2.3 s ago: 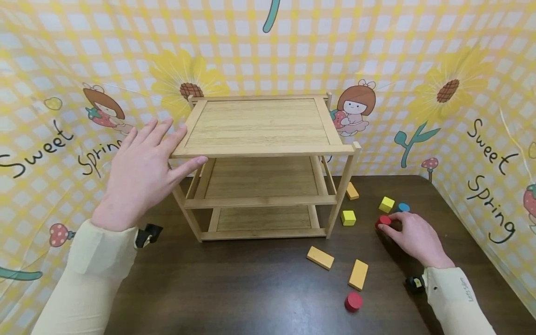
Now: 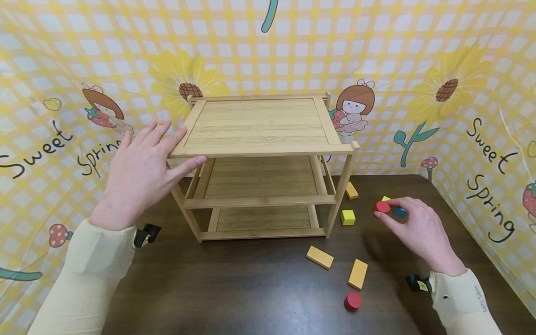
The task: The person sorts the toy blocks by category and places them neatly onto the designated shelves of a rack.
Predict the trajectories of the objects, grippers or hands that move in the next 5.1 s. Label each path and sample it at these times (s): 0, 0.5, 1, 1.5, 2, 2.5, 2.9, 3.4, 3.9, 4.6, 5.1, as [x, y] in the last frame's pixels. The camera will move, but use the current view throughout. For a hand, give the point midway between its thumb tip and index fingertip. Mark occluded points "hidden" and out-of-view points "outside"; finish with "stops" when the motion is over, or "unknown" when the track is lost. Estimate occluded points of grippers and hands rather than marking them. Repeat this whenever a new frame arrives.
red cylinder block: [382, 208] [379, 207] [374, 206] [369, 207] [362, 208] [351, 211] [338, 214] [322, 211] [308, 209] [286, 193] [266, 166]
right hand: [370, 209] [366, 207] [362, 206] [357, 208] [353, 208] [341, 212] [328, 215] [312, 213] [298, 210] [276, 194] [257, 167]

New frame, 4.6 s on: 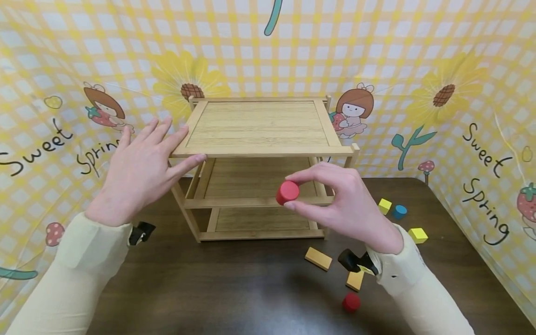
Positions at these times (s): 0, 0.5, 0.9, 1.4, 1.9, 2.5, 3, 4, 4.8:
red cylinder block: [288, 194] [269, 166] [255, 153] [236, 141] [216, 131] [204, 130] [208, 133] stops
right hand: [278, 194] [260, 167] [245, 154] [225, 141] [205, 130] [196, 129] [198, 130] [225, 116] [269, 129]

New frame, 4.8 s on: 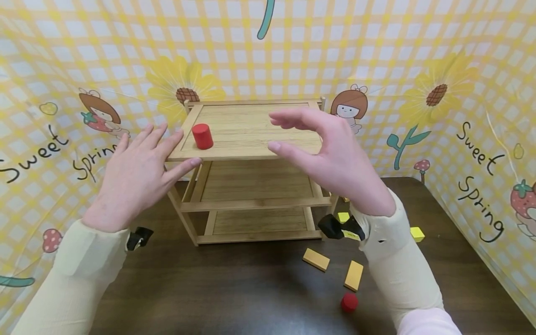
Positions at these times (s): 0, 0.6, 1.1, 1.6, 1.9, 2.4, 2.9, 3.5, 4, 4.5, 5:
right hand: [262, 132] [283, 155] [298, 176] [307, 185] [312, 192] [319, 204] [328, 222] [325, 261] [331, 298] stops

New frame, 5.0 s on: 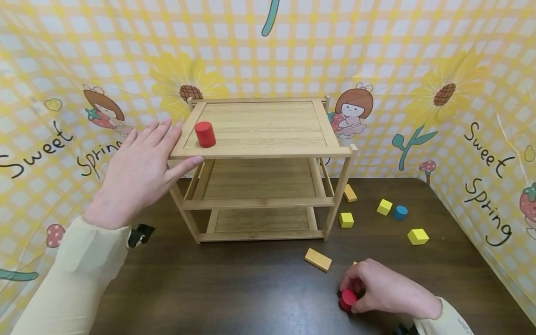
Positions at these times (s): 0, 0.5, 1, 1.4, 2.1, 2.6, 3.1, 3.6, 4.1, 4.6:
red cylinder block: [348, 300] [339, 292] [332, 277] [328, 265] [327, 239] [320, 228] [312, 218] [303, 211] [295, 201] [289, 186]
right hand: [336, 302] [329, 291] [321, 278] [318, 264] [316, 238] [311, 228] [302, 219] [294, 211] [286, 201] [280, 187]

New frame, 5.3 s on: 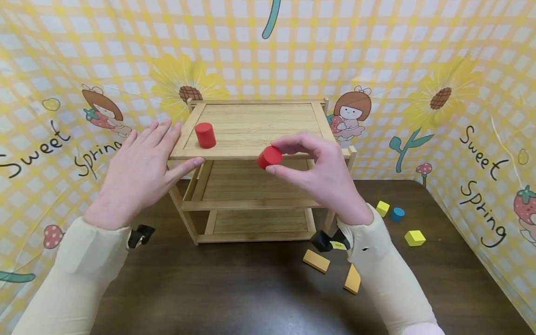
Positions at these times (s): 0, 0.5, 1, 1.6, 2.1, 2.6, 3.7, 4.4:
red cylinder block: [270, 157] [260, 144] [248, 131] [242, 133] stops
right hand: [261, 159] [250, 144] [240, 130] [233, 132] [234, 132] [244, 126] [281, 161] [306, 183]

